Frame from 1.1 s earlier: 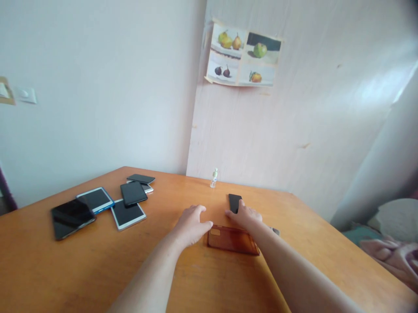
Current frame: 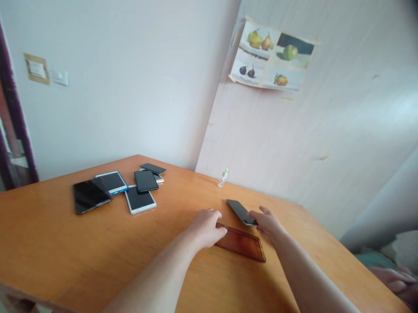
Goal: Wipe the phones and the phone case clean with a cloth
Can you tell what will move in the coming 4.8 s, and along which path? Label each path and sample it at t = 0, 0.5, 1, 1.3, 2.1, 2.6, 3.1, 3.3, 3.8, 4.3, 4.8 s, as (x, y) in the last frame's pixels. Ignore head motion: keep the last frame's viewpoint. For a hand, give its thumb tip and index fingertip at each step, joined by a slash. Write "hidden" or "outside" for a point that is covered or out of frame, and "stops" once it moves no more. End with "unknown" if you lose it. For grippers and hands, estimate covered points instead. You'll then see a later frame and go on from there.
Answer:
teal-backed smartphone: (241, 212) (231, 209) (242, 205) (245, 213) (254, 223) (251, 239) (247, 240) (246, 240) (240, 240) stops
translucent brown phone case: (240, 243) (238, 243) (238, 243) (244, 241) (244, 241) (244, 241) (244, 235) (246, 234) hidden hidden hidden
left hand: (225, 230)/(223, 220) (222, 231)/(221, 229) (223, 222)/(222, 216) (222, 200)/(223, 207) (227, 203)/(227, 212) (218, 206)/(216, 216) (222, 214)/(219, 223) (221, 217)/(220, 223) (221, 224)/(221, 223) (224, 232)/(223, 225) (224, 233)/(223, 226)
right hand: (248, 212)/(253, 208) (225, 219)/(239, 201) (249, 204)/(243, 208) (260, 211)/(245, 214) (265, 222)/(246, 226) (262, 256)/(251, 224) (258, 257)/(248, 226) (256, 257)/(247, 227) (251, 258)/(243, 228) (247, 259)/(241, 226) (247, 266)/(242, 227)

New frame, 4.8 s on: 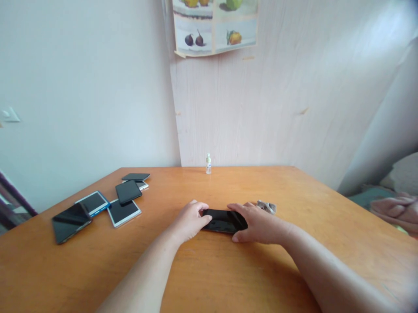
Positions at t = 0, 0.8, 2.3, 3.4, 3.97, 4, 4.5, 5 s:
teal-backed smartphone: (224, 221) (224, 217) (217, 201) (212, 222) (213, 219) (213, 219) (222, 198) (225, 192)
left hand: (212, 218)/(211, 211) (220, 218)/(216, 202) (205, 198)/(202, 198) (212, 193)/(218, 195) (213, 195)/(216, 186) (213, 196)/(216, 185) (199, 188)/(209, 192) (209, 195)/(213, 190)
right hand: (236, 242)/(228, 207) (229, 234)/(227, 206) (240, 190)/(234, 199) (229, 203)/(224, 210) (230, 198)/(227, 207) (230, 197)/(227, 207) (247, 185)/(248, 193) (251, 183)/(248, 186)

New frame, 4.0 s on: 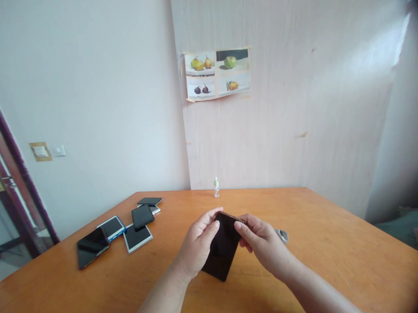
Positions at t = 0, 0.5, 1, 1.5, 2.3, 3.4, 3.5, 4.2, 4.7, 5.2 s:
teal-backed smartphone: (221, 247) (230, 224) (233, 218) (264, 233) (271, 240) (223, 234) (224, 229) (315, 207) (309, 205) (309, 205)
left hand: (221, 222)/(224, 211) (208, 214)/(218, 217) (217, 220)/(221, 215) (232, 233)/(240, 226) (236, 233)/(244, 227) (208, 218)/(210, 222) (207, 216)/(212, 220) (220, 226)/(219, 233) stops
right hand: (237, 224)/(235, 233) (254, 210)/(256, 218) (258, 208)/(256, 211) (216, 255)/(217, 213) (234, 222)/(234, 200) (236, 258)/(230, 217) (237, 250)/(233, 214) (314, 215)/(330, 206) (310, 211)/(325, 206) (311, 208)/(324, 205)

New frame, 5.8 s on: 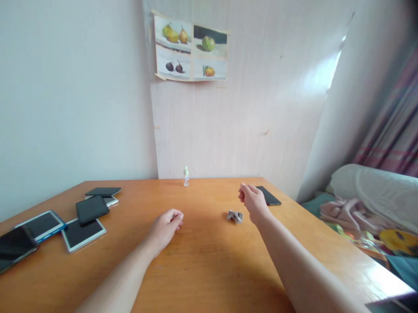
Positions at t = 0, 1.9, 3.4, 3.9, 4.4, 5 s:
phone in black cartoon case: (92, 210) (88, 215) (91, 206) (117, 201) (143, 195) (179, 205)
left hand: (184, 215)/(184, 219) (115, 226)/(111, 224) (108, 214)/(101, 210) unknown

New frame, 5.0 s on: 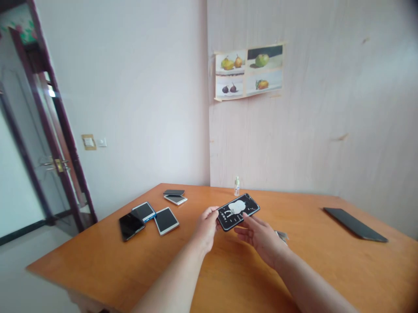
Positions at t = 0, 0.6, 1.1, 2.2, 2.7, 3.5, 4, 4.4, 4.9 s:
phone in black cartoon case: (238, 211) (241, 215) (234, 222) (233, 231) stops
left hand: (220, 211)/(221, 210) (229, 216)/(230, 213) (231, 213)/(229, 210) (233, 211)/(229, 205) (234, 212)/(230, 206) (232, 211)/(228, 206) (237, 215)/(231, 206) stops
right hand: (244, 214)/(239, 216) (247, 218)/(245, 222) (241, 222)/(240, 228) (249, 212)/(253, 215) (248, 214)/(254, 216) (246, 218)/(251, 215) (249, 218)/(256, 217) (249, 218)/(257, 218) (244, 220)/(245, 217)

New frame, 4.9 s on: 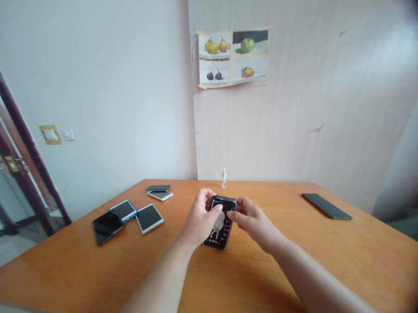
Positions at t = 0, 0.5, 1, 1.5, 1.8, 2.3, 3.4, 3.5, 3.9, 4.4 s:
phone in black cartoon case: (220, 223) (232, 213) (228, 220) (230, 224) stops
left hand: (221, 207)/(216, 198) (236, 238)/(233, 202) (227, 216)/(234, 213) (220, 201)/(224, 204) (218, 201)/(223, 205) (218, 203)/(221, 211) (217, 202)/(219, 212) (218, 203)/(220, 214) stops
right hand: (230, 212)/(231, 209) (234, 207)/(240, 211) (246, 198)/(238, 204) (240, 202)/(235, 203) (243, 200)/(237, 204) (242, 201)/(239, 208) (241, 203)/(239, 212) (243, 203)/(239, 212) (239, 204)/(242, 213) (241, 201)/(239, 210)

